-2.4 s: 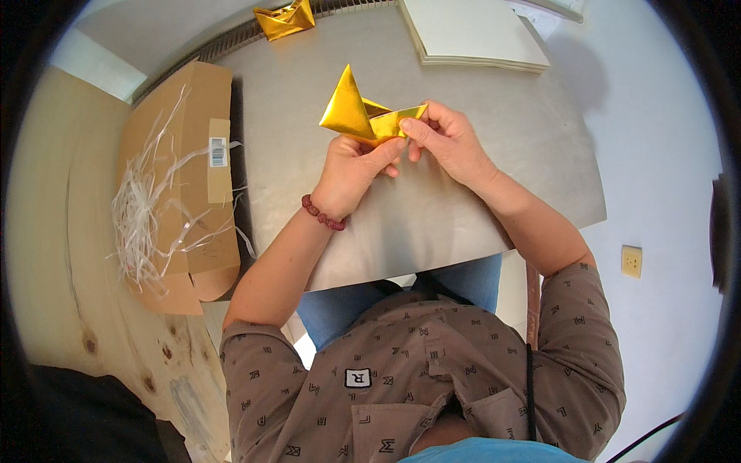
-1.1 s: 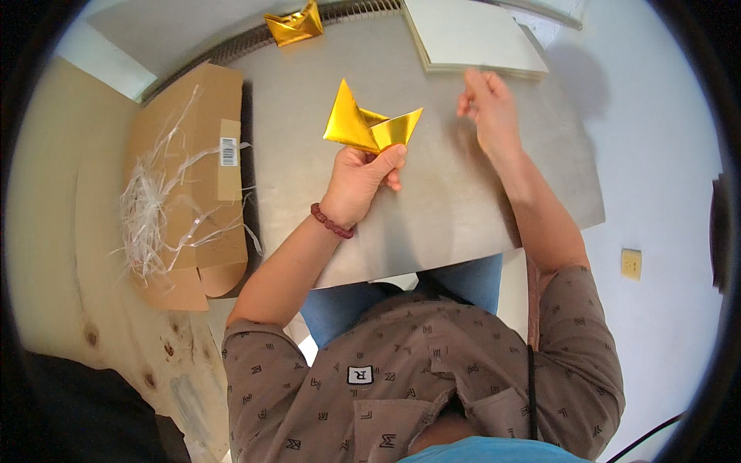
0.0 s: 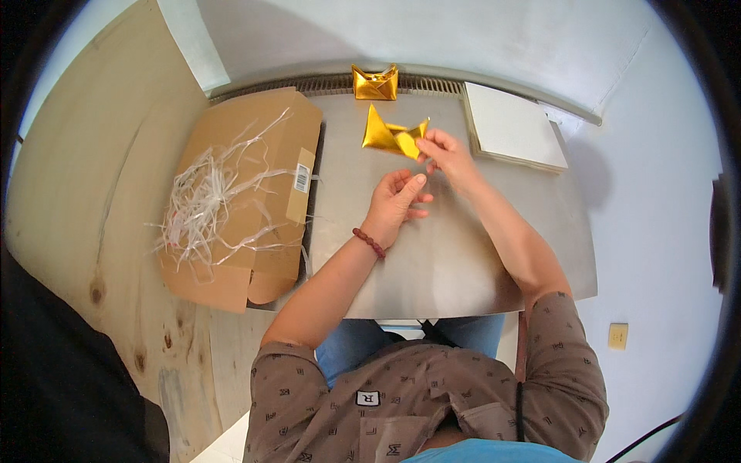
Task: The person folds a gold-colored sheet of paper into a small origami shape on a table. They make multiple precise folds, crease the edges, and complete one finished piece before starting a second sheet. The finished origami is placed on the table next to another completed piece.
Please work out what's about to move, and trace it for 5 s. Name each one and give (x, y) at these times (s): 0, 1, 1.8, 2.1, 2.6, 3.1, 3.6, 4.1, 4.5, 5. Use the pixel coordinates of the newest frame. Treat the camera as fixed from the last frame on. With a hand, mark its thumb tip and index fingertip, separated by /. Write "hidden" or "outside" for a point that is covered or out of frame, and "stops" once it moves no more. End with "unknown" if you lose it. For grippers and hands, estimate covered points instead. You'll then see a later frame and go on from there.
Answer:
gold origami piece: (393, 137) (376, 88) stops
gold foil sheet with white back: (514, 125) (514, 125) (510, 122) (511, 122) (512, 120) (510, 124) (512, 122) (511, 123) (503, 192) (489, 249)
left hand: (420, 177)/(416, 176) (430, 193)/(431, 194) (429, 197)/(431, 197) (431, 196)/(432, 197) (431, 196)/(432, 196) (429, 195)/(430, 197) (429, 196)/(431, 197) (429, 196)/(431, 197) (420, 183)/(421, 172) (434, 231)/(451, 221)
right hand: (418, 140)/(417, 146) (504, 151)/(500, 130) (523, 160)/(519, 145) (525, 155)/(520, 144) (528, 146)/(529, 144) (522, 153)/(522, 151) (523, 153)/(521, 147) (522, 154)/(526, 153) (499, 224)/(500, 220) (499, 242)/(502, 237)

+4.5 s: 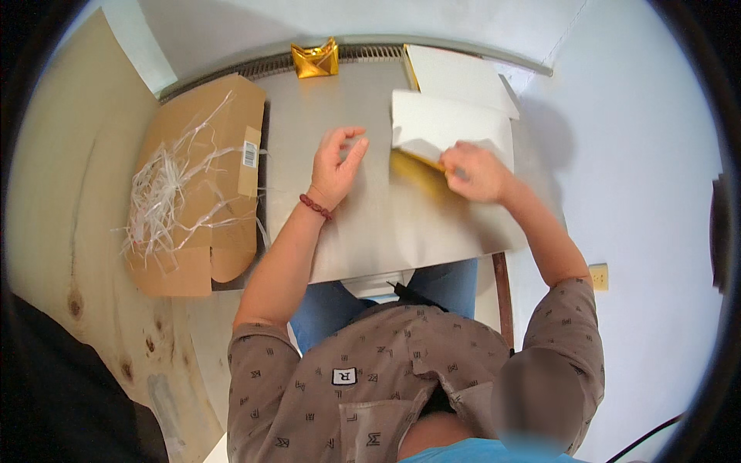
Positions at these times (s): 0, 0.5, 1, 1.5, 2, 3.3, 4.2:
gold foil sheet with white back: (452, 141) (445, 198) (443, 188) (432, 218) (441, 184) (452, 257) (453, 262)
left hand: (365, 143)/(366, 133) (387, 189)/(404, 177) (387, 170)/(391, 157) (406, 202)/(409, 174) (387, 207)/(378, 204) (453, 211)/(454, 196) (449, 208)/(451, 198)
right hand: (453, 173)/(453, 169) (454, 189)/(457, 185) (451, 172)/(454, 169) (433, 195)/(436, 191) (492, 171)/(501, 132) (480, 211)/(481, 206) (478, 217)/(486, 218)

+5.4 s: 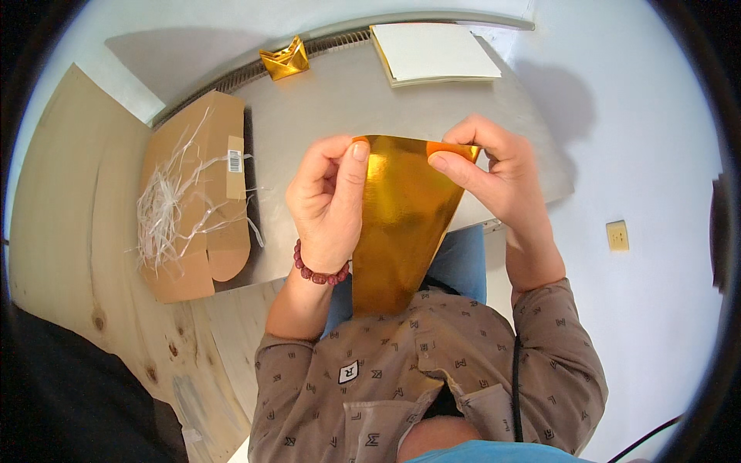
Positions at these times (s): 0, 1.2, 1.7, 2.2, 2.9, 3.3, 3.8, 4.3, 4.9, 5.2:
gold foil sheet with white back: (403, 211) (422, 206) (419, 201) (408, 234) (405, 239) (408, 187) (393, 180) (396, 177) stops
left hand: (358, 149)/(361, 142) (366, 152)/(369, 152) (368, 150)/(374, 151) (396, 166)/(395, 163) (399, 175)/(400, 168) (359, 201)/(359, 192) (302, 206)/(295, 197) (280, 212)/(275, 204) (282, 203)/(275, 190) (283, 200)/(281, 190)
right hand: (435, 160)/(443, 158) (472, 123)/(465, 125) (465, 121)/(463, 119) (419, 164)/(423, 154) (420, 163)/(424, 156) (450, 124)/(453, 121) (513, 89)/(509, 83) (541, 85)/(534, 79) stops

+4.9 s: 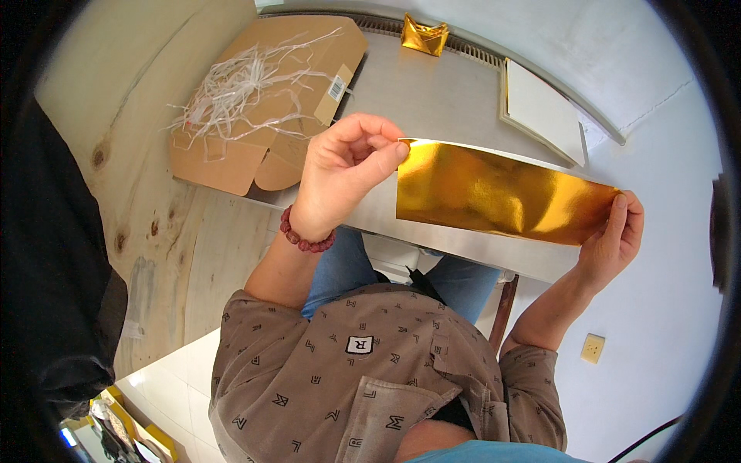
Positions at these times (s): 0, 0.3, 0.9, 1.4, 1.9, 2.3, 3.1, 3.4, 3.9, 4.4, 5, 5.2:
gold foil sheet with white back: (500, 192) (502, 192) (501, 189) (498, 188) (448, 204) (450, 207) (452, 212) (454, 211) (454, 206) stops
left hand: (400, 152)/(401, 137) (401, 149)/(404, 141) (399, 144)/(404, 137) (397, 143)/(400, 137) (393, 170)/(386, 154) (394, 172)/(398, 156) (415, 189)/(443, 186) (429, 194)/(442, 184) (454, 216)/(444, 184) (453, 232)/(444, 178) (451, 238)/(444, 177) (452, 239)/(444, 177)
right hand: (622, 200)/(620, 192) (621, 200)/(619, 193) (619, 200)/(616, 194) (612, 195)/(608, 190) (515, 193)/(516, 194) (512, 196)/(515, 196) (506, 203)/(505, 193) (500, 205)/(505, 194) (465, 233)/(504, 195) (465, 239)/(503, 194) (497, 244)/(518, 195) (513, 232)/(527, 192)

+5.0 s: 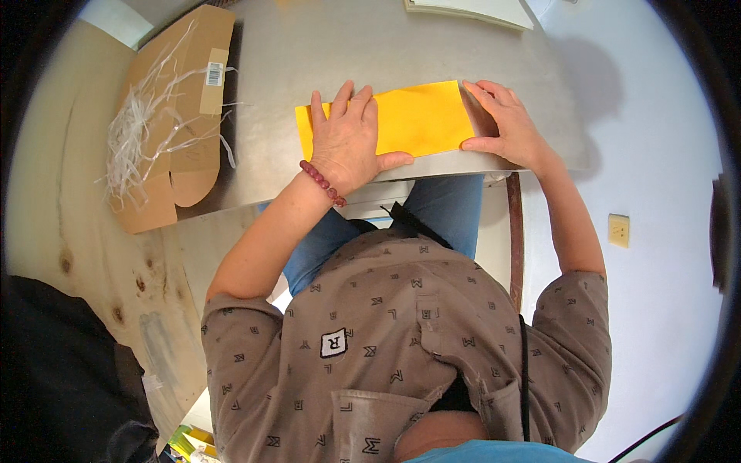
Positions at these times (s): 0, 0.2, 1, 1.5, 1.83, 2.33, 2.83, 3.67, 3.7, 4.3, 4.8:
gold foil sheet with white back: (389, 122) (389, 121) (381, 130) (380, 130) (382, 129) (391, 133) (381, 139) (384, 133) (387, 132) (390, 126) (402, 113)
left hand: (406, 160)/(369, 98) (406, 160)/(369, 98) (382, 166)/(356, 105) (329, 175)/(295, 117) (398, 153)/(403, 116) (378, 176)/(377, 127) (352, 185)/(348, 125) (348, 174)/(340, 116) (348, 174)/(339, 116) (345, 170)/(336, 117) (354, 187)/(344, 146)
right hand: (463, 147)/(466, 84) (474, 127)/(473, 77) (402, 126)/(390, 92) (401, 128)/(389, 94) (404, 131)/(391, 95) (413, 142)/(395, 101) (412, 143)/(395, 102) (427, 156)/(426, 84) (435, 154)/(436, 83) (416, 173)/(408, 126) (394, 179)/(392, 162)

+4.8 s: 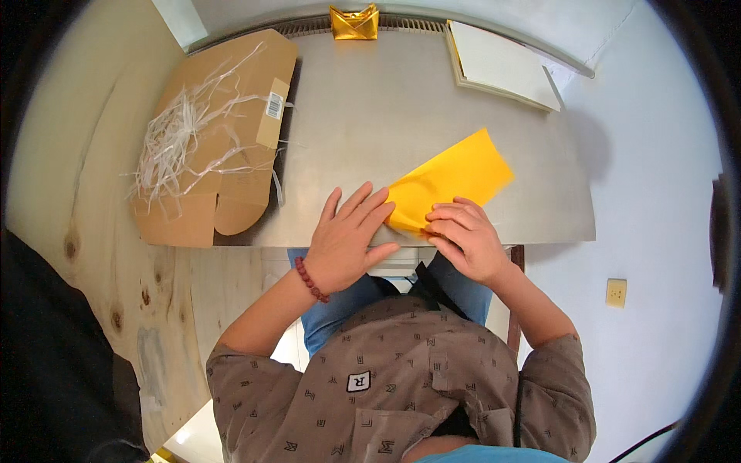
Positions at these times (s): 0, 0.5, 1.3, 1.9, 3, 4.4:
left hand: (394, 246)/(389, 206) (386, 237)/(382, 192) (403, 270)/(408, 222) (408, 271)/(408, 219) (401, 274)/(407, 221) (390, 276)/(386, 215)
right hand: (432, 243)/(432, 227) (440, 204)/(443, 200) (449, 207)/(441, 192) (451, 204)/(442, 188) (450, 205)/(441, 189) (435, 204)/(425, 186)

